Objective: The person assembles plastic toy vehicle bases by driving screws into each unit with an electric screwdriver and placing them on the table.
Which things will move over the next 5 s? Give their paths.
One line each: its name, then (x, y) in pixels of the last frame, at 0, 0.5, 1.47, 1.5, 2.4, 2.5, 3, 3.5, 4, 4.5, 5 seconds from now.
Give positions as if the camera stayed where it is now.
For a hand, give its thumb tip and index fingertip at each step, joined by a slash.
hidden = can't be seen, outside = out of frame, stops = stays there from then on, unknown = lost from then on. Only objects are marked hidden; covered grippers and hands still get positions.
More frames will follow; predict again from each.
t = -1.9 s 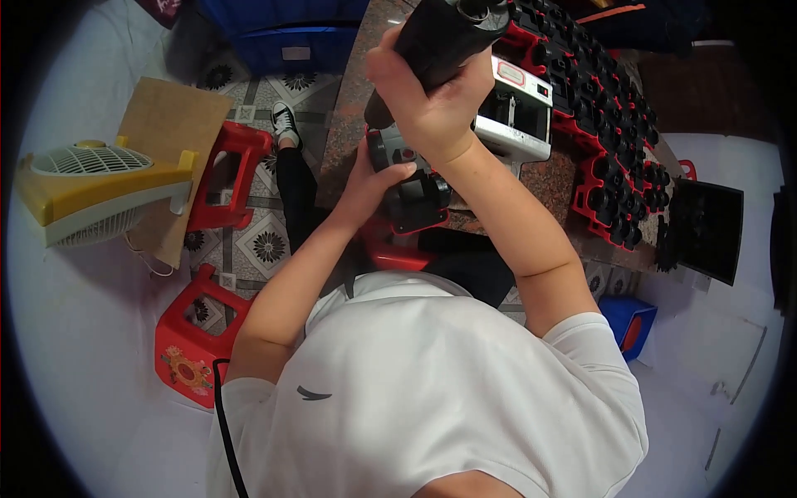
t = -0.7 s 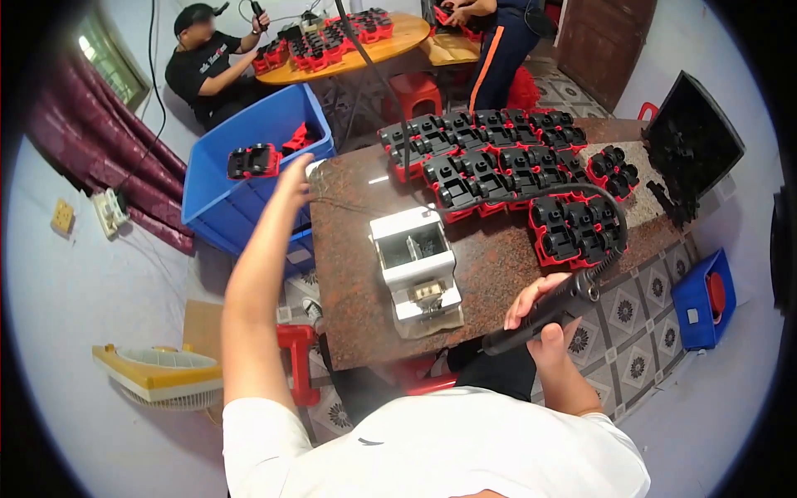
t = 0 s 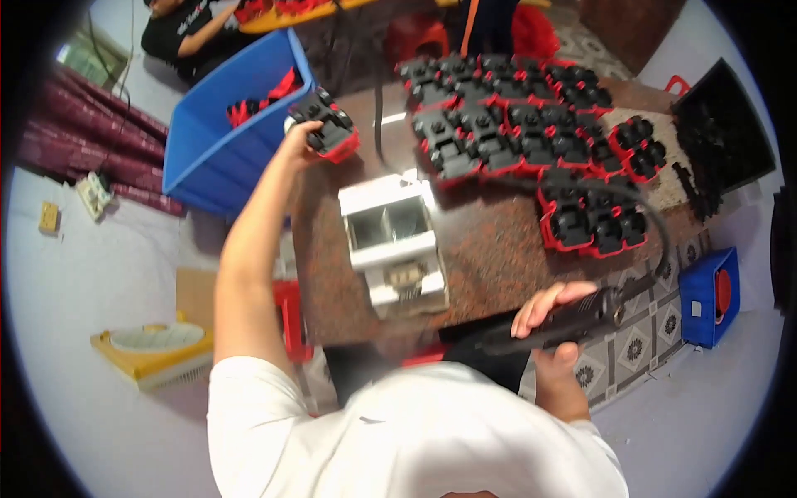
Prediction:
black electric screwdriver: (563, 321) (445, 289) (406, 300) (411, 299) (370, 317) (367, 318) (349, 314) (388, 313) (403, 289) (378, 280) (316, 342)
red and black toy vehicle base: (324, 124) (330, 312) (320, 319) (319, 320) (317, 321) (316, 321) (311, 321) (312, 324) (314, 323) (313, 325) (305, 325)
left hand: (320, 119)/(327, 121) (331, 295)/(330, 280) (334, 289)/(330, 271) stops
right hand: (568, 358)/(565, 291) (411, 309)/(438, 254) (380, 304)/(393, 257) (383, 308)/(399, 258) (347, 325)/(357, 275) (341, 329)/(353, 277) (325, 329)/(320, 296) (366, 322)/(381, 263) (376, 296)/(391, 253) (355, 252)/(359, 236) (302, 363)/(302, 303)

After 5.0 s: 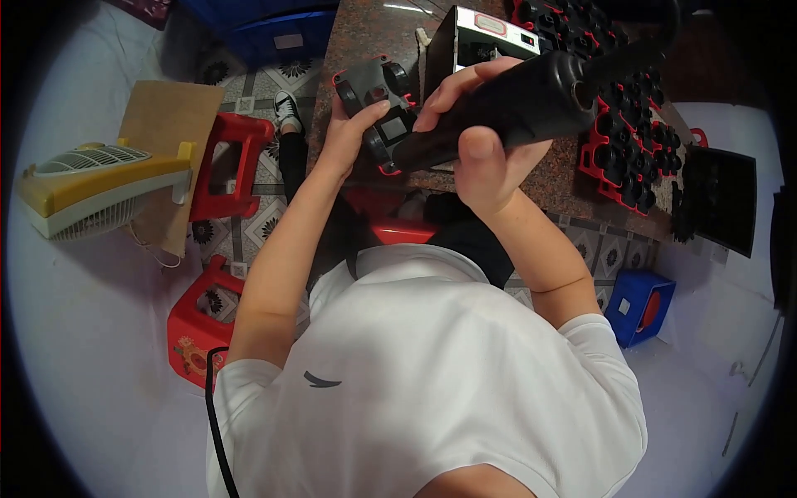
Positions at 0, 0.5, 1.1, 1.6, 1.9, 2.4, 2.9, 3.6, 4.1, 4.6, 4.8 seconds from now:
black electric screwdriver: (501, 115) (448, 126) (574, 123) (566, 151) (598, 142) (571, 148) (534, 36) (456, 3) (460, 5) (578, 137) (573, 157)
red and black toy vehicle base: (380, 115) (384, 115) (388, 125) (386, 128) (385, 128) (387, 129) (390, 136) (394, 137) (389, 137) stops
left hand: (384, 104)/(367, 82) (385, 104)/(371, 85) (383, 111)/(373, 90) (384, 117)/(374, 97) (385, 118)/(375, 99) (386, 117)/(376, 99) (388, 126)/(378, 102) (393, 128)/(379, 97) (387, 127)/(379, 100) (383, 128)/(376, 106) (382, 128)/(375, 108)
right hand: (470, 136)/(479, 59) (372, 173)/(398, 86) (551, 121)/(580, 66) (554, 156)/(582, 107) (595, 146)/(611, 92) (556, 157)/(586, 108) (536, 15)/outside outside outside (551, 132)/(590, 96) (531, 158)/(585, 116)

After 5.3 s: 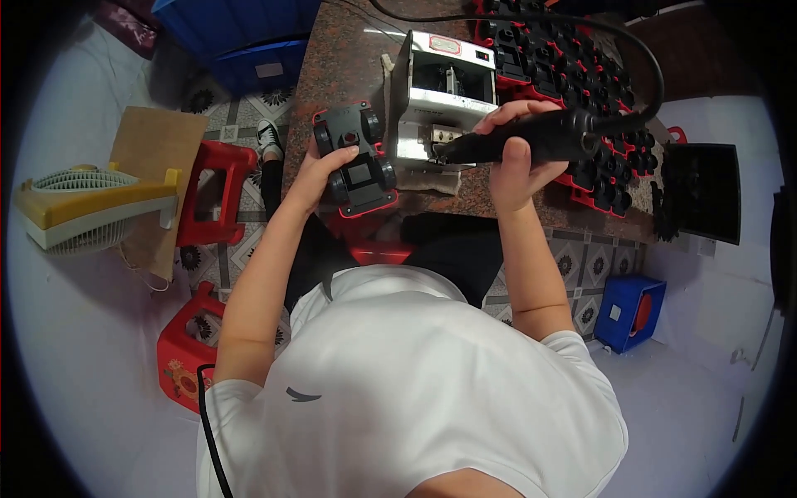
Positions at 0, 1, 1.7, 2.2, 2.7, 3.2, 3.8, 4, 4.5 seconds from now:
black electric screwdriver: (526, 139) (525, 141) (521, 140) (446, 50) (336, 40) (325, 30) (592, 150) (643, 209) (663, 252)
red and black toy vehicle base: (355, 159) (355, 161) (357, 161) (356, 161) (349, 160) (350, 158) (365, 123) stops
red and black toy vehicle base: hidden hidden hidden hidden hidden hidden (512, 53) (512, 53) (528, 91)
left hand: (352, 151)/(347, 131) (352, 151)/(346, 129) (350, 147)/(352, 133) (354, 151)/(346, 129) (357, 151)/(347, 127) (359, 151)/(347, 125) (314, 99)/(285, 75) (479, 113)/(495, 96) (505, 122)/(506, 105)
right hand: (505, 138)/(532, 101) (513, 144)/(535, 97) (497, 139)/(532, 99) (444, 20)/(446, 4) (289, 58)/(311, 23) (264, 68)/(305, 22) (548, 165)/(574, 110) (632, 201)/(644, 174) (655, 255)/(672, 223)

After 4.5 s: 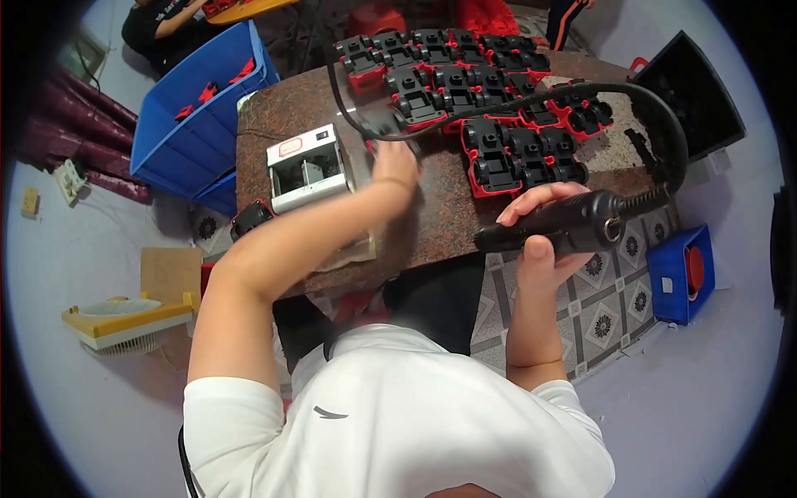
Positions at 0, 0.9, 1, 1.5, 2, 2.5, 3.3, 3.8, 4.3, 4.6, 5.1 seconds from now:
black electric screwdriver: (554, 227) (337, 216) (333, 217) (329, 220) (318, 175) (398, 204) (313, 211) (426, 213) (465, 231) (463, 234) (442, 260)
red and black toy vehicle base: (389, 134) (346, 227) (346, 227) (346, 227) (346, 227) (346, 227) (346, 227) (346, 227) (378, 216) (373, 217) (371, 228)
left hand: (404, 169)/(399, 153) (322, 285)/(334, 289) (275, 280)/(301, 283) (295, 265)/(301, 266) (356, 267)/(367, 264) (394, 249)/(399, 238) (374, 263)/(380, 254) (387, 238)/(391, 225) (421, 196)/(419, 189) (421, 199)/(418, 187) (420, 218)/(409, 196)
right hand: (523, 242)/(561, 176) (308, 235)/(334, 177) (306, 237)/(332, 177) (306, 238)/(333, 176) (295, 163)/(306, 155) (389, 187)/(400, 151) (274, 234)/(298, 191) (416, 194)/(434, 158) (460, 231)/(483, 183) (458, 238)/(483, 186) (400, 275)/(439, 218)

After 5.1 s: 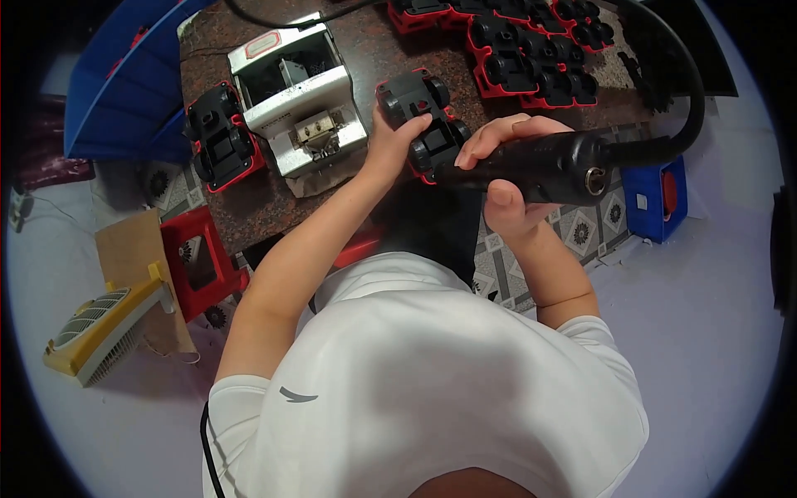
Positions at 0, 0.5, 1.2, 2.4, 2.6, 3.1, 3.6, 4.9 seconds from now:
black electric screwdriver: (529, 168) (514, 138) (350, 107) (360, 112) (357, 132) (305, 82) (441, 34) (412, 11)
red and black toy vehicle base: (423, 124) (406, 126) hidden (395, 141) (388, 144) (394, 135) (398, 138) (393, 124)
right hand: (470, 189)/(519, 115) (480, 173)/(493, 86) (304, 134)/(323, 66) (334, 134)/(357, 49) (313, 171)/(347, 75) (254, 128)/(279, 60) outside (369, 6)/outside

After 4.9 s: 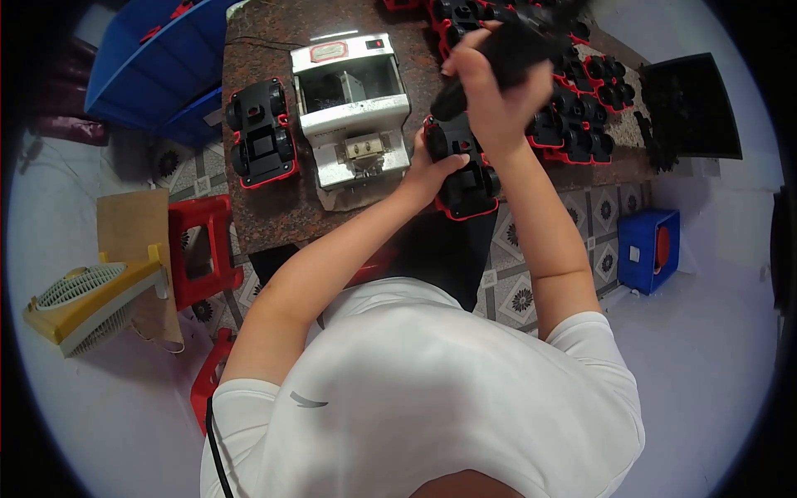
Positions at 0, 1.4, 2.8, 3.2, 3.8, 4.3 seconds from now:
black electric screwdriver: (498, 65) (406, 90) (538, 59) (465, 131) (396, 103) (601, 218)
left hand: (466, 158)/(443, 124) (479, 142)/(458, 107) (463, 158)/(442, 128) unknown
right hand: (461, 49)/(482, 25) (394, 41)/(397, 46) (515, 42)/(548, 40) (440, 142)/(468, 76) (362, 118)/(385, 84) (603, 223)/(620, 173)

